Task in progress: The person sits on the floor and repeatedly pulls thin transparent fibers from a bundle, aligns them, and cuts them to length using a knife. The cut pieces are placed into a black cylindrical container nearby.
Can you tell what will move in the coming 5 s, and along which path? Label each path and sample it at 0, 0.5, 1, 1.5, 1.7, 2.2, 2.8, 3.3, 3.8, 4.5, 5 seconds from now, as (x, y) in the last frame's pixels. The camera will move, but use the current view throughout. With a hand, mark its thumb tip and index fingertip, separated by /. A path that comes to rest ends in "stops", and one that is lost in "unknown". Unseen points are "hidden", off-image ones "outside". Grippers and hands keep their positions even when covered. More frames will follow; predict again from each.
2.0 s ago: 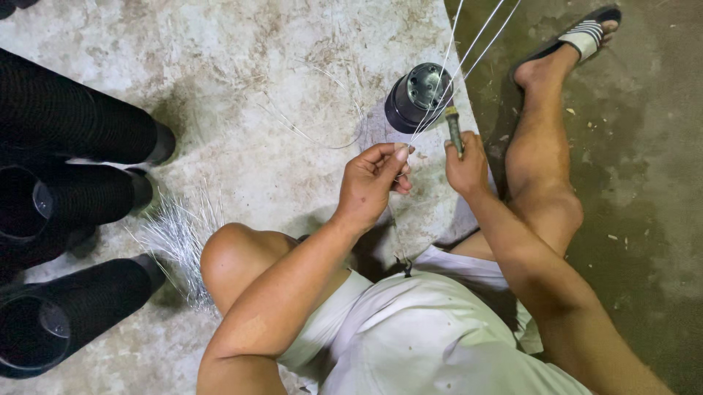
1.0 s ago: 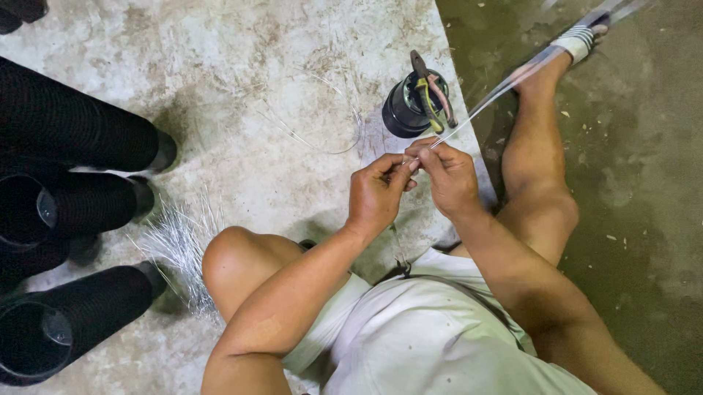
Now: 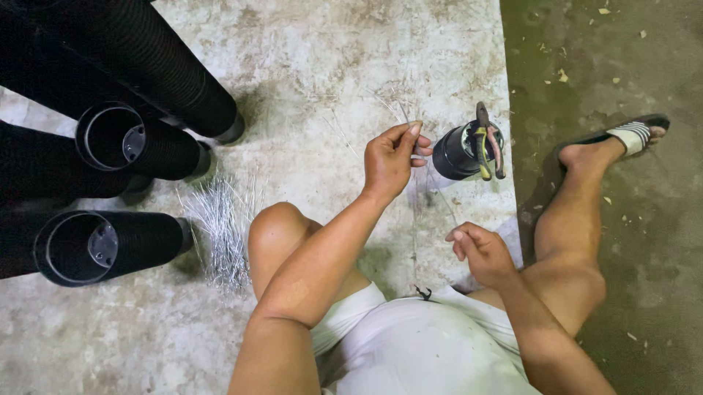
bunch of thin silver wires: (426, 165) (420, 169) (428, 170) (433, 126) (355, 86) (212, 144) hidden hidden hidden hidden hidden
bunch of thin silver wires with hooked end: hidden hidden hidden hidden hidden hidden hidden (413, 208) (415, 171) (410, 173) (412, 167)
left hand: (414, 130)/(421, 126) (404, 129)/(412, 128) (412, 128)/(418, 128) (432, 121)/(438, 106) (355, 83)/(365, 77) (219, 161)/(225, 157) (260, 178)/(239, 160) (420, 131)/(413, 109) (407, 136)/(405, 121) (415, 141)/(412, 129) (404, 145)/(397, 136)
right hand: (456, 235)/(449, 243) (463, 242)/(461, 239) (461, 232)/(454, 218) (447, 208)/(446, 187) (447, 216)/(439, 197) (455, 225)/(443, 216) (435, 247)/(435, 245) (421, 215)/(425, 214) (411, 183)/(417, 173) (409, 171)/(410, 173) (421, 164)/(420, 166)

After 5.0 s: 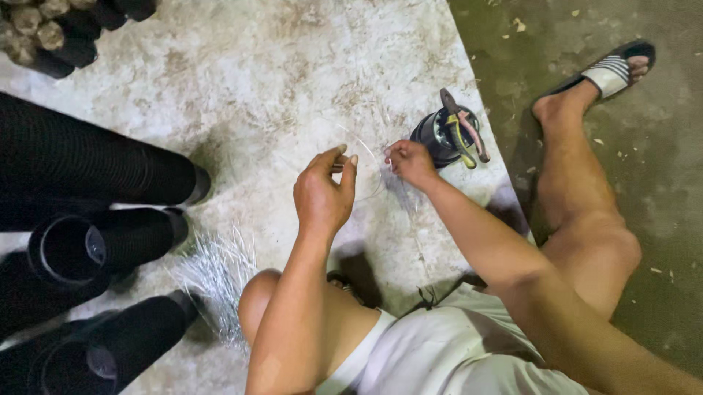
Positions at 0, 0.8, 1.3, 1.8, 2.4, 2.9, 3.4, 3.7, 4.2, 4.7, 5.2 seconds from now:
bunch of thin silver wires with hooked end: (379, 159) (393, 151) (402, 169) (385, 201) (390, 221) (386, 216) (374, 192) (376, 195) (378, 202) (376, 210) (368, 213)
left hand: (353, 161)/(344, 151) (334, 149)/(338, 133) (345, 157)/(355, 145) (349, 157)/(361, 146) (377, 168)/(389, 158) (370, 164)/(380, 154) (364, 163)/(376, 153) (361, 165)/(375, 158) (341, 159)/(354, 152) (344, 156)/(357, 148) (327, 144)/(339, 140)
right hand: (387, 154)/(387, 156) (469, 201)/(463, 187) (458, 222)/(455, 210) (424, 239)/(414, 233) (402, 255)/(393, 254) (402, 251)/(393, 248) (376, 206)/(374, 196) (378, 200)/(374, 198) (396, 219)/(397, 219) (389, 231)/(385, 234) (396, 244)/(390, 252)

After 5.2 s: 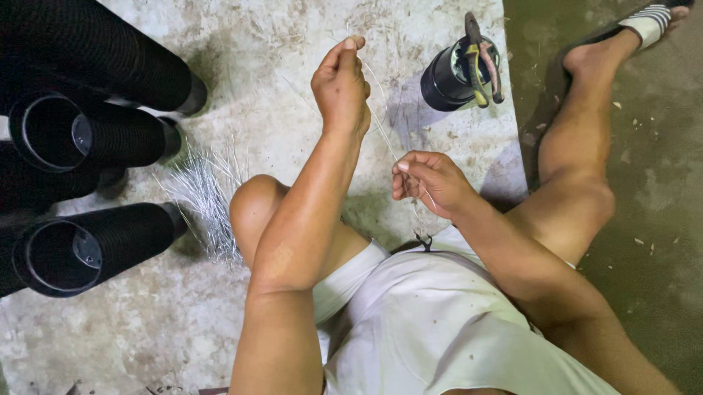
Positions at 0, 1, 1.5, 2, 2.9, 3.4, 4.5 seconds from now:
bunch of thin silver wires with hooked end: (382, 129) (388, 138) (396, 123) (425, 107) (418, 117) (418, 118) (435, 129)
left hand: (349, 42)/(362, 41) (341, 34)/(350, 33) (338, 41)/(342, 37) (456, 142)/(459, 132) (456, 148)/(456, 149) (455, 144)/(454, 146) (461, 163)/(448, 169)
right hand: (406, 165)/(400, 172) (435, 185)/(428, 192) (447, 166)/(442, 172) (470, 148)/(466, 155) (466, 155)/(459, 162) (466, 154)/(461, 156) (464, 168)/(464, 167)

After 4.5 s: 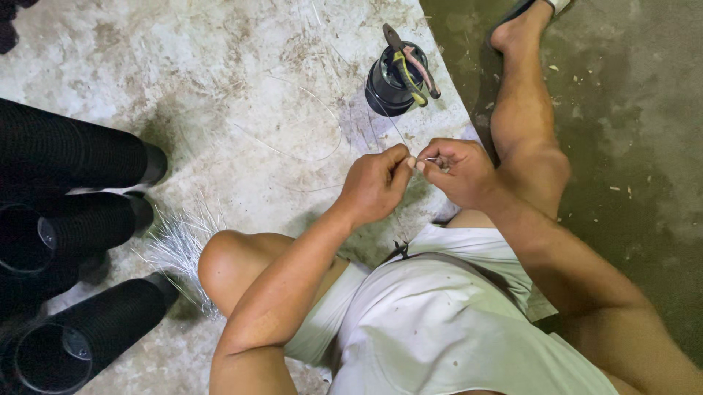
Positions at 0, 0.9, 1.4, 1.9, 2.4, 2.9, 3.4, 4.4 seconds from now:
bunch of thin silver wires with hooked end: (379, 137) (381, 153) (396, 150) (368, 137) (352, 138) (399, 139) (394, 150) (532, 114)
left hand: (411, 164)/(401, 172) (421, 188)/(412, 193) (427, 182)/(423, 199) (426, 188)/(421, 188) (422, 194)/(423, 187) (428, 182)/(431, 197) (423, 177)/(421, 156) (423, 176)/(427, 168)
right hand: (418, 167)/(418, 166) (442, 186)/(434, 190) (439, 191)/(439, 182) (449, 190)/(442, 187) (441, 188)/(437, 189) (443, 186)/(442, 180) (435, 172)/(436, 173) (618, 74)/(628, 110)

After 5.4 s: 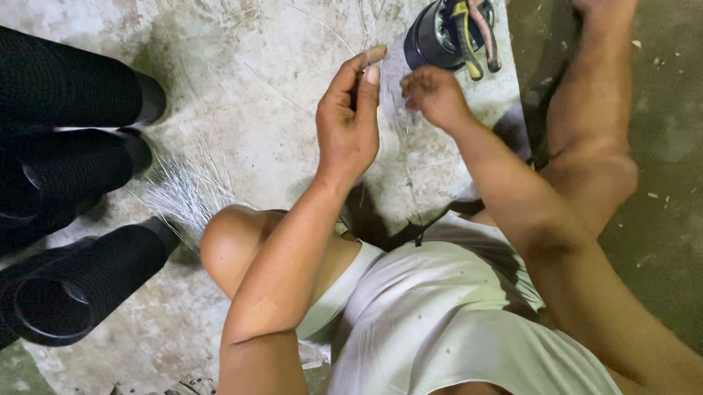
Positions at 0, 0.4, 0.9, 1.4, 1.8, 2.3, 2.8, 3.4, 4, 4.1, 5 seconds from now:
bunch of thin silver wires with hooked end: (370, 82) (352, 69) (351, 74) (384, 119) (387, 130) (392, 125) (385, 121) (383, 122) (380, 112) (385, 117) (439, 145)
left hand: (374, 73)/(381, 51) (347, 51)/(363, 33) (345, 56)/(357, 32) (362, 64)/(370, 37) (373, 70)/(393, 59) (375, 65)/(400, 58) (361, 43)/(386, 26) (371, 39)/(361, 63) (370, 50)/(392, 64) (386, 65)/(410, 81) (461, 140)/(478, 162)
right hand: (405, 82)/(403, 81) (408, 121)/(406, 113) (419, 125)/(415, 120) (428, 182)/(421, 175) (420, 177)/(410, 170) (415, 170)/(411, 159) (399, 159)/(392, 160) (395, 150)/(389, 148) (405, 143)/(396, 133) (434, 121)/(422, 104) (484, 120)/(481, 122)

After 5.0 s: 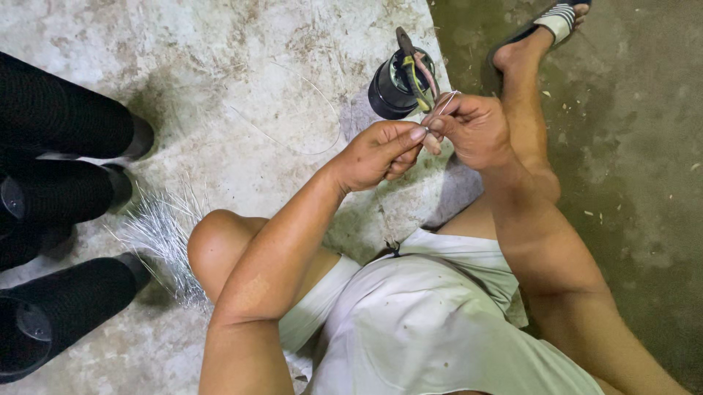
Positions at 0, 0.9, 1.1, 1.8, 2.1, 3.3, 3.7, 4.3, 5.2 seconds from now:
bunch of thin silver wires with hooked end: (401, 143) (378, 157) (380, 155) (389, 161) (388, 152) (381, 159) (390, 166) (387, 160) (393, 168)
left hand: (418, 132)/(433, 153) (424, 138)/(421, 121) (420, 144)/(425, 124) (422, 146)/(423, 137) (413, 151)/(416, 144) (409, 151)/(409, 148) (410, 176)/(419, 167) (411, 159)/(416, 150) (412, 180)/(418, 173)
right hand: (434, 121)/(432, 124) (434, 121)/(438, 129) (436, 126)/(437, 136) (446, 134)/(441, 133) (442, 140)/(437, 140) (424, 160)/(430, 158) (428, 158)/(424, 165) (429, 167)/(424, 172) (435, 164)/(432, 162)

